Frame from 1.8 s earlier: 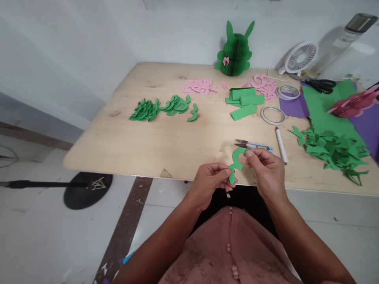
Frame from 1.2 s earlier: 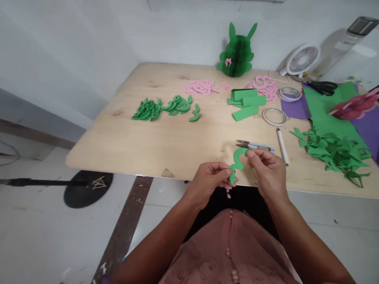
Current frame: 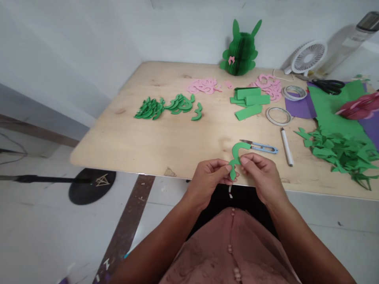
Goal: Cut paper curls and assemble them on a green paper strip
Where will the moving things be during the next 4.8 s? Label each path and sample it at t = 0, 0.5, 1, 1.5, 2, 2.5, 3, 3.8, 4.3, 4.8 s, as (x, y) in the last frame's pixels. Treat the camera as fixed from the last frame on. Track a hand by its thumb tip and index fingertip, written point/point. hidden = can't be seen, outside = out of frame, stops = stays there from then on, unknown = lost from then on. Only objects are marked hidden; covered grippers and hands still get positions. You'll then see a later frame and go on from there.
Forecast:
left hand: (236, 166)/(234, 170) (234, 169)/(235, 173) (239, 175)/(236, 177) (240, 176)/(235, 175) (239, 176)/(236, 180) (239, 176)/(235, 179) (239, 177)/(236, 181) (240, 178)/(236, 181) (232, 165)/(232, 163) (236, 160)/(235, 163)
right hand: (241, 159)/(239, 163) (241, 158)/(241, 164) (241, 158)/(242, 163) (242, 158)/(243, 163) (241, 159)/(242, 164) (242, 159)/(243, 164) (242, 160)/(243, 165) (240, 161)/(242, 166) (237, 164)/(237, 170) (237, 165)/(236, 172)

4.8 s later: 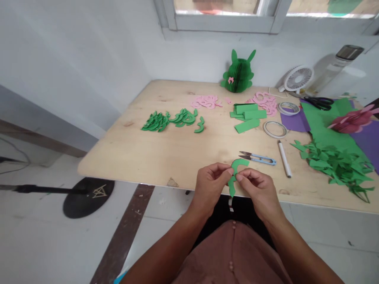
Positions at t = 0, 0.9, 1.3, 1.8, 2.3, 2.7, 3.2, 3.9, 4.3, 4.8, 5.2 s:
green paper curl: (233, 174) (233, 162) (231, 170) (236, 169) (224, 157) (199, 141) stops
pink paper curl: hidden hidden hidden (237, 177) (241, 163) (240, 160) (232, 157) (228, 154) stops
folded green paper strip: (247, 125) (247, 125) (247, 125) (247, 125) (247, 125) (247, 125) (247, 125) (244, 126) (244, 128) (255, 128) (248, 177)
left hand: (236, 170)/(235, 173) (227, 169)/(233, 170) (228, 167)/(227, 170) (236, 165)/(232, 165) (223, 156)/(218, 159) (196, 144)/(196, 139) (230, 164)/(229, 161) (201, 160)/(207, 156) (189, 156)/(194, 149) (190, 154)/(195, 148) (223, 179)/(229, 167)
right hand: (237, 175)/(236, 182) (239, 173)/(233, 173) (247, 166)/(244, 162) (240, 159)/(238, 165) (245, 155)/(242, 164) (243, 150)/(241, 160) (236, 143)/(237, 156) (252, 127)/(247, 124) (250, 127)/(246, 125) (255, 128)/(258, 130) (249, 173)/(251, 161)

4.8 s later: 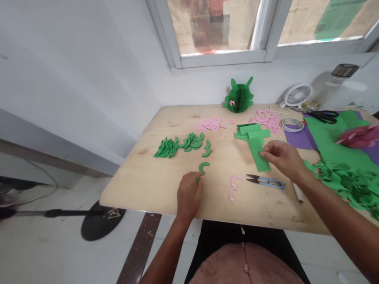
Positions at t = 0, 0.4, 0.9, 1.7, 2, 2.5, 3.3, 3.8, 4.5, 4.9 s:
pink paper curl: (234, 187) (234, 187) (223, 172) (224, 174) (224, 174) (224, 174) (223, 178) (224, 180) (227, 178) (237, 180)
folded green paper strip: (259, 154) (257, 204) (247, 198) (244, 193) (241, 192) stops
left hand: (199, 181)/(204, 175) (233, 206)/(238, 193) (230, 201)/(234, 187) (241, 216)/(244, 199) (227, 199)/(232, 189) (222, 183)/(225, 182) (223, 169)/(222, 168) (223, 170)/(222, 171) (222, 171)/(218, 167) (229, 182)/(222, 179)
right hand: (259, 154)/(263, 154) (258, 200)/(259, 185) (249, 195)/(248, 184) (250, 207)/(244, 198) (244, 208)/(239, 195) (242, 206)/(238, 194) (244, 203)/(239, 192) (244, 203)/(240, 193) (247, 203)/(243, 191) (246, 198)/(242, 188)

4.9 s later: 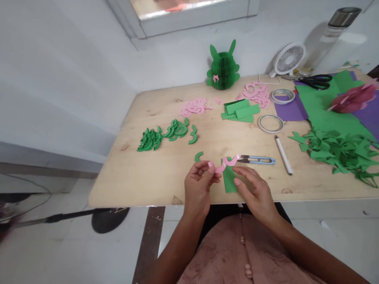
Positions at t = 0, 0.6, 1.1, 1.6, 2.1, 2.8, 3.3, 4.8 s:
green paper curl: (198, 158) (198, 158) (198, 158) (201, 161) (205, 164) (203, 134) (198, 131) (193, 132)
pink paper curl: (224, 164) (227, 177) (227, 175) (240, 174) (245, 175) (244, 178) (241, 180) (227, 174)
left hand: (216, 168)/(210, 165) (228, 184)/(222, 179) (230, 187)/(224, 183) (207, 179)/(208, 166) (200, 162)/(201, 162) (205, 142)/(205, 143) (204, 151)/(202, 138) (224, 194)/(230, 185)
right hand: (236, 181)/(231, 171) (228, 172)/(228, 174) (228, 175)/(229, 178) (242, 174)/(242, 175) (245, 177)/(244, 178) (245, 178)/(243, 183) (241, 180)/(238, 183) (239, 179)/(235, 172)

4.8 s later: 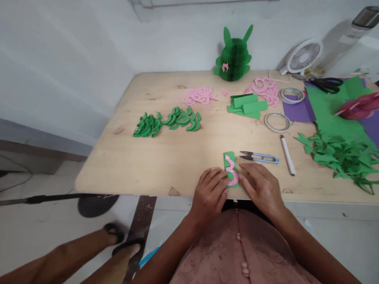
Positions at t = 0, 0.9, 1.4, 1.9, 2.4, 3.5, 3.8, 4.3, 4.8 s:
left hand: (225, 190)/(232, 181) (223, 179)/(230, 169) (222, 179)/(230, 169) (223, 179)/(229, 169) (222, 179)/(229, 169) (223, 179)/(229, 169) (225, 181)/(229, 169) (223, 179)/(229, 169) (222, 178)/(228, 171)
right hand: (241, 176)/(238, 168) (237, 186)/(229, 178) stops

